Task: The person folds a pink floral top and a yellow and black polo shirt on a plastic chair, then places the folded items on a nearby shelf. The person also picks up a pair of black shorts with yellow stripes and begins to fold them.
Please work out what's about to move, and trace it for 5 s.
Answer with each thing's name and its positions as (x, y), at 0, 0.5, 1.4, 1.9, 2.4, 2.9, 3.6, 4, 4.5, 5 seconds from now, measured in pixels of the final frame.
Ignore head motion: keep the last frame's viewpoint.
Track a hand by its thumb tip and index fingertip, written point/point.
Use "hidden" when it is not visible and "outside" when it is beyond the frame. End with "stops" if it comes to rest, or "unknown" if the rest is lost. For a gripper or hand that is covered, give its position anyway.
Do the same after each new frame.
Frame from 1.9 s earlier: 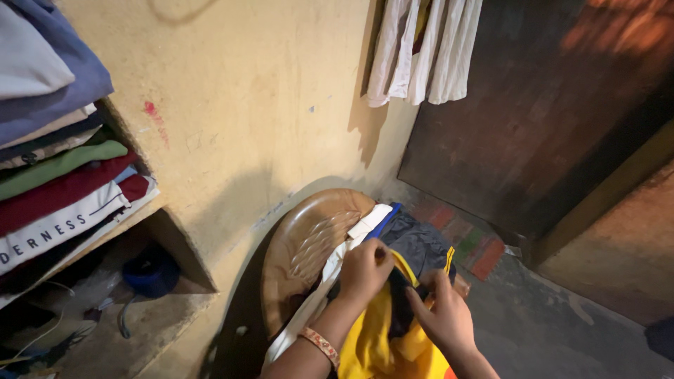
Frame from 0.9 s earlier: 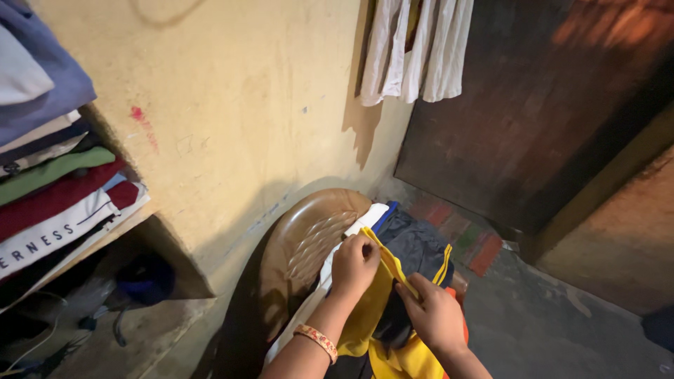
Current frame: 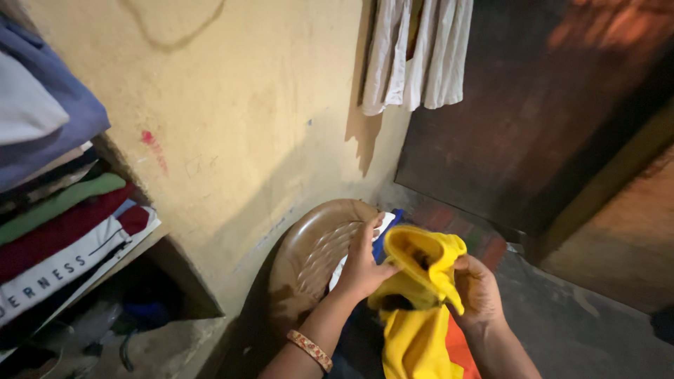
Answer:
yellow and black polo shirt: (417, 303) (429, 315) (440, 334) (434, 331) (438, 324) (452, 317) (477, 309) (467, 290) (448, 260) (468, 244)
left hand: (401, 260)/(383, 218) (421, 263)/(432, 245) (429, 260)/(433, 261) (422, 262)/(426, 235) (412, 275)/(415, 279) (417, 263)/(429, 254) (456, 290)/(454, 257) (443, 211)/(437, 202) (398, 195)/(378, 169) (347, 149)/(339, 144)
right hand: (455, 262)/(438, 249) (504, 254)/(487, 252) (484, 268)/(462, 270) (464, 299)/(451, 296) (493, 276)/(475, 269) (527, 266)/(514, 254) (555, 237)/(543, 224) (575, 204)/(542, 205) (556, 190)/(560, 179) (620, 178)/(610, 175)

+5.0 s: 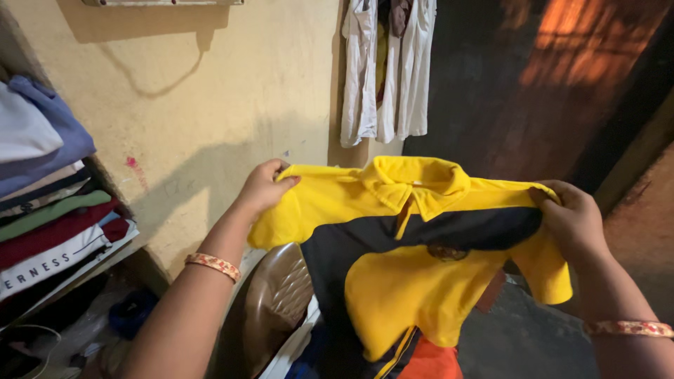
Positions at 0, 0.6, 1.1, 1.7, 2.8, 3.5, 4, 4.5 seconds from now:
yellow and black polo shirt: (409, 258) (397, 288) (383, 310) (390, 347) (394, 339) (386, 355) (391, 342) (387, 350)
left hand: (300, 178)/(295, 174) (280, 165)/(282, 171) (328, 217)/(321, 198) (328, 359)/(320, 334) (318, 313)/(311, 309) (311, 368)/(310, 351) outside/(353, 370) (316, 345)/(329, 336)
right hand: (534, 192)/(531, 190) (520, 221)/(509, 226) (477, 254)/(488, 240) (433, 370)/(438, 363) outside outside (360, 355)/(373, 306) (387, 347)/(392, 334)

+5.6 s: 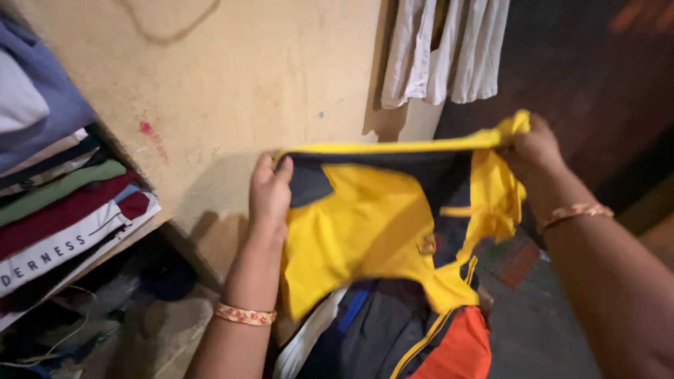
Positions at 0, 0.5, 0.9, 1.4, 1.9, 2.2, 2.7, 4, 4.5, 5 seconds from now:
yellow and black polo shirt: (384, 216) (424, 183) (373, 265) (402, 288) (403, 292) (413, 289) (405, 287) (400, 297) (399, 289) (404, 300)
left hand: (291, 156)/(295, 150) (323, 177)/(325, 163) (371, 296)/(366, 295) (383, 366)/(375, 355) (401, 366)/(388, 358) (433, 340)/(419, 328) (335, 337)/(339, 334) (362, 347)/(373, 318) (408, 341)/(411, 330) outside/(411, 370)
right hand: (507, 132)/(512, 111) (520, 162)/(531, 138) (505, 260)/(506, 248) (555, 269)/(552, 270) (490, 316)/(489, 298) (411, 344)/(406, 335) (418, 348)/(411, 344) (421, 378)/(419, 378) (442, 341)/(442, 327) (492, 346)/(487, 334)

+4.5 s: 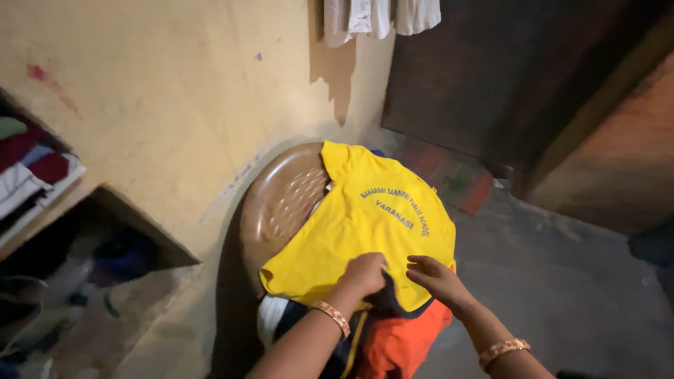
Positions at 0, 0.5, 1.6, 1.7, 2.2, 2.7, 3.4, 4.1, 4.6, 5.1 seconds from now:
yellow and black polo shirt: (369, 234) (375, 243) (376, 247) (374, 248) (368, 242) (374, 241) (370, 236) (375, 237) (378, 250) (381, 251)
left hand: (382, 278)/(384, 268) (393, 316)/(387, 303) (414, 304)/(410, 297) (418, 304)/(410, 295) (428, 299)/(409, 288) (432, 287)/(429, 288) (366, 293)/(355, 282) (328, 332)/(319, 344) (342, 369)/(338, 371) (322, 364)/(323, 356)
right hand: (412, 272)/(411, 260) (456, 271)/(451, 262) (463, 247)/(457, 246) (462, 242)/(457, 241) (454, 231)/(447, 226) (451, 234)/(442, 233) (447, 219)/(443, 222) (465, 199)/(469, 200) (479, 238)/(477, 226) (485, 202)/(485, 212)

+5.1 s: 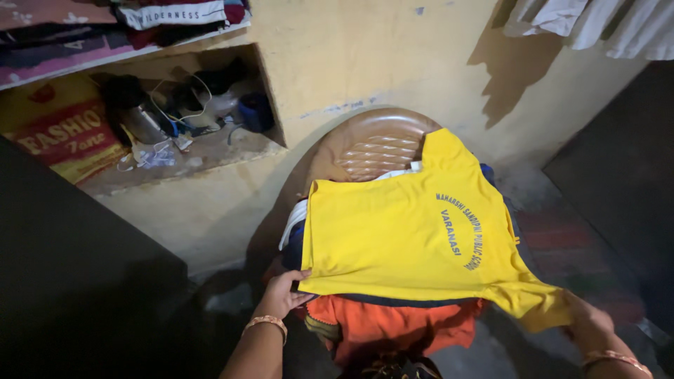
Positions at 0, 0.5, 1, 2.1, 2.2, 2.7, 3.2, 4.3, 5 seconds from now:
yellow and black polo shirt: (411, 240) (401, 223) (406, 225) (406, 235) (403, 235) (406, 232) (407, 228) (412, 222) (405, 225)
left hand: (304, 273)/(309, 272) (299, 245)/(300, 243) (299, 246)/(292, 241) (447, 215)/(443, 217) (448, 215)/(443, 213) (465, 224)/(466, 217) (455, 228)/(467, 221) (324, 252)/(321, 242) (310, 248)/(309, 246)
right hand: (558, 281)/(552, 293) (527, 225)/(521, 230) (508, 213)/(505, 211) (509, 255)/(511, 260) (507, 254)/(512, 259) (502, 237)/(502, 237) (496, 240)/(505, 239) (430, 237)/(435, 221) (415, 252)/(405, 237)

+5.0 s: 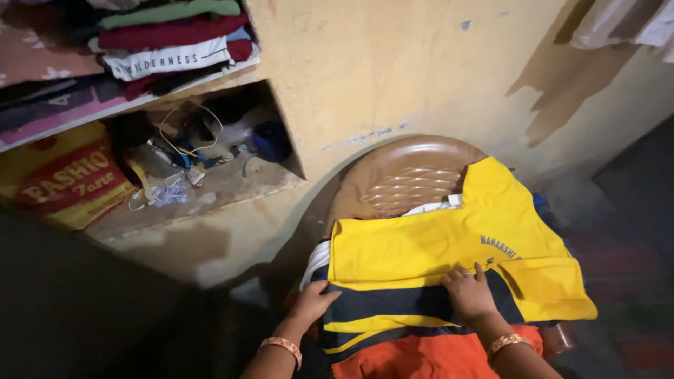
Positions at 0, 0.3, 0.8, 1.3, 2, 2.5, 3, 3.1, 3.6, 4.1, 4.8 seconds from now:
yellow and black polo shirt: (448, 268) (450, 271) (447, 269) (452, 259) (450, 259) (451, 250) (444, 272) (443, 274) (443, 279) (450, 283) (453, 286)
left hand: (339, 292)/(336, 288) (342, 285)/(337, 288) (357, 292)/(363, 283) (388, 274)/(388, 261) (465, 203)/(452, 191) (495, 208)/(504, 199) (510, 249)/(519, 248) (510, 258)/(519, 259) (448, 245)/(453, 233) (387, 252)/(392, 249) (409, 281)/(408, 266)
right hand: (459, 302)/(446, 281) (460, 290)/(451, 279) (443, 284)/(442, 276) (467, 279)/(467, 259) (495, 238)/(496, 231) (510, 200)/(521, 203) (532, 256)/(550, 241) (536, 258)/(556, 252) (508, 264)/(513, 266) (543, 269)/(557, 266) (581, 310)/(579, 298)

